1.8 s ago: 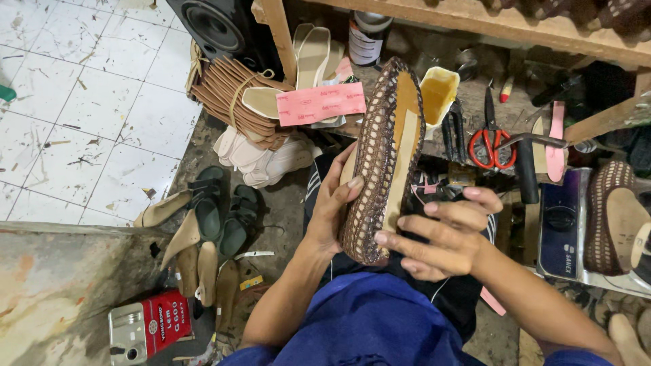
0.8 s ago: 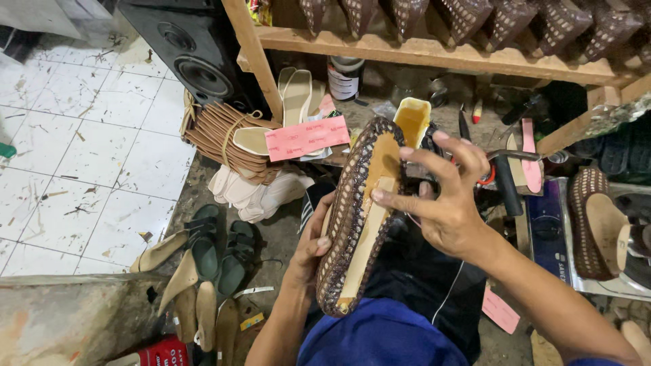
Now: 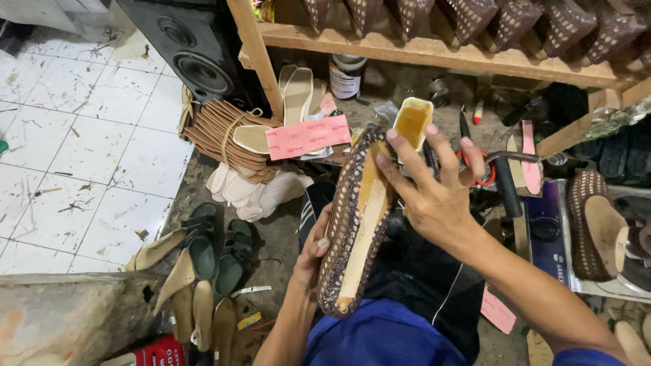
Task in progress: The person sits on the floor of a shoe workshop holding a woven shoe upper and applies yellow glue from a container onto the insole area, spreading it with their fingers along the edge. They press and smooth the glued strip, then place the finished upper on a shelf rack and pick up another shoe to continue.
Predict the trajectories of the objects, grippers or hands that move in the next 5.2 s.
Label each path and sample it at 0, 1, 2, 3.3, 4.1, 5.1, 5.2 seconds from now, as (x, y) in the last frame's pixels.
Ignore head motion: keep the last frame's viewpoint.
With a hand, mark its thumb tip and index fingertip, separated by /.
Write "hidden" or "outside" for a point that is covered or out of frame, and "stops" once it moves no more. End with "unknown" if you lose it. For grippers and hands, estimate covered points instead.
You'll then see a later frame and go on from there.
brown woven shoe on a last: (357, 221) (358, 205) (356, 215) (356, 212) (345, 199) (399, 264) (400, 269)
left hand: (327, 243)/(349, 200) (328, 220)/(352, 196) (327, 231)/(347, 196) (327, 226)/(348, 199) (315, 217)/(336, 191) (376, 295)/(379, 228) (379, 299)/(381, 233)
right hand: (400, 170)/(381, 152) (409, 174)/(382, 167) (397, 176)/(371, 172) (413, 162)/(388, 153) (377, 250)/(348, 251) (444, 290)/(418, 259) (446, 296)/(422, 262)

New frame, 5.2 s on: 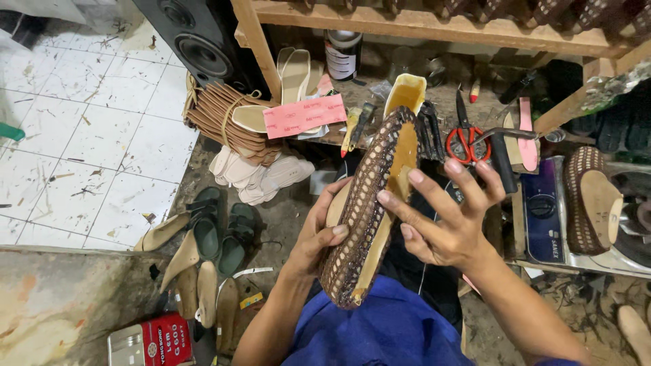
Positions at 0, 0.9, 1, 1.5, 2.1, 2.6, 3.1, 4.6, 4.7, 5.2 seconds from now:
brown woven shoe on a last: (368, 207) (372, 224) (373, 222) (372, 210) (375, 203) (378, 197) (382, 191) (344, 177) (341, 178) (346, 172)
left hand: (344, 230)/(354, 179) (343, 242)/(365, 193) (345, 240)/(365, 190) (346, 228)/(365, 181) (349, 219)/(365, 174) (353, 212)/(369, 170) (369, 218)/(365, 165) (320, 184)/(335, 161) (312, 184)/(332, 166) (324, 176)/(339, 156)
right hand: (406, 226)/(386, 196) (417, 232)/(392, 206) (416, 224)/(393, 199) (426, 193)/(401, 170) (437, 161)/(417, 134) (443, 159)/(424, 135) (452, 148)/(433, 125) (413, 116)/(401, 94) (414, 119)/(399, 105) (393, 159)/(369, 136)

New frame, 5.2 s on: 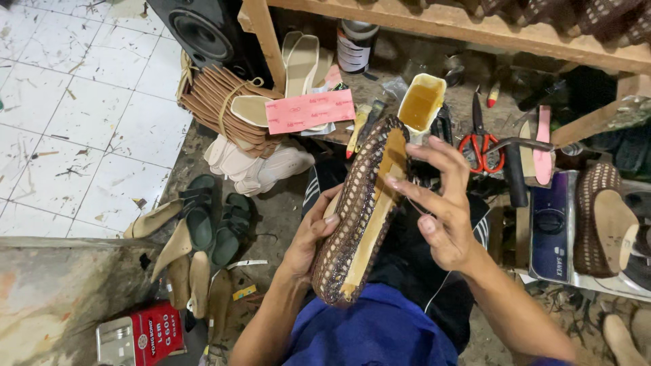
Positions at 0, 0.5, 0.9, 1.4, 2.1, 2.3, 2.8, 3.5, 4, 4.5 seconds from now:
brown woven shoe on a last: (360, 210) (365, 218) (363, 219) (363, 217) (364, 212) (365, 212) (365, 208) (359, 191) (357, 186) (364, 202)
left hand: (336, 219)/(351, 186) (342, 228)/(355, 191) (341, 228)/(355, 193) (339, 226)/(354, 192) (338, 226)/(350, 189) (338, 227)/(351, 188) (331, 228)/(352, 185) (320, 203)/(349, 174) (325, 204)/(349, 172) (318, 223)/(359, 195)
right hand: (424, 220)/(393, 180) (411, 204)/(389, 174) (412, 210)/(391, 179) (402, 221)/(386, 191) (390, 257)/(374, 232) (387, 260)/(373, 234) (384, 256)/(369, 228) (387, 238)/(372, 208) (392, 244)/(369, 227) (500, 173)/(514, 122)

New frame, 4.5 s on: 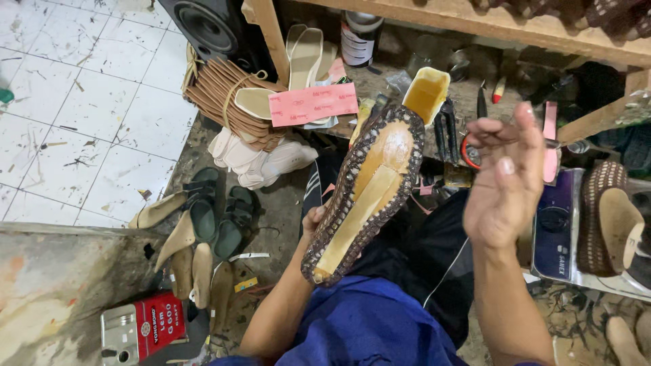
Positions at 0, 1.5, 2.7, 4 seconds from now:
brown woven shoe on a last: (364, 195) (447, 170) (454, 178) (458, 176)
left hand: (317, 216)/(360, 188) (397, 213)/(391, 169) (412, 222)/(407, 183) (406, 220)/(399, 182)
right hand: (504, 164)/(520, 111) (489, 194)/(473, 167) (484, 197)/(481, 139) (487, 184)/(486, 130)

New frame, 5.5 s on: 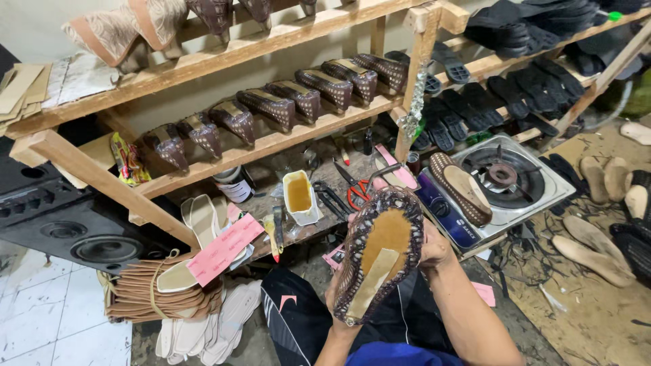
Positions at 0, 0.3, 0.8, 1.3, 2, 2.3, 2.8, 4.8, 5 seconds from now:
brown woven shoe on a last: (378, 254) (380, 264) (303, 215) (288, 186) outside outside outside outside hidden
brown woven shoe on a last: hidden outside outside outside (444, 236) (433, 254) (431, 253) (279, 316) (276, 317)
brown woven shoe on a last: hidden hidden outside outside outside outside outside hidden (490, 5)
left hand: (370, 284)/(352, 260) (333, 297)/(341, 262) (314, 272)/(288, 246) (316, 210)/(297, 200) (475, 27)/outside outside outside (269, 325)/(288, 301) (262, 328)/(286, 307)
right hand: (414, 257)/(377, 184) (414, 265)/(374, 199) (400, 79)/(433, 25) outside (475, 242)/(507, 217) (472, 250)/(504, 221) (460, 270)/(490, 242) unknown

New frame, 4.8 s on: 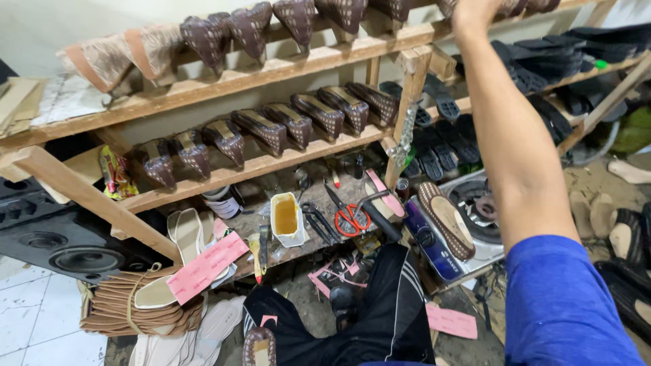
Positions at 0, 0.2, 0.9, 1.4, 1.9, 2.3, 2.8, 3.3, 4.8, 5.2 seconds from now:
brown woven shoe on a last: (260, 348) (258, 349) (305, 305) (281, 286) (267, 279) (239, 316) (222, 316) (228, 294) (240, 276) (241, 275)
brown woven shoe on a last: hidden (486, 54) (344, 219) (304, 202) (255, 206) stops
left hand: (250, 355)/(273, 328) (244, 356)/(270, 334) (279, 290)/(319, 289) (254, 278)/(293, 272) (246, 295)/(238, 266) (243, 344)/(216, 317) (238, 342)/(207, 325) (243, 313)/(219, 300) (256, 306)/(243, 298) (259, 305)/(245, 296)

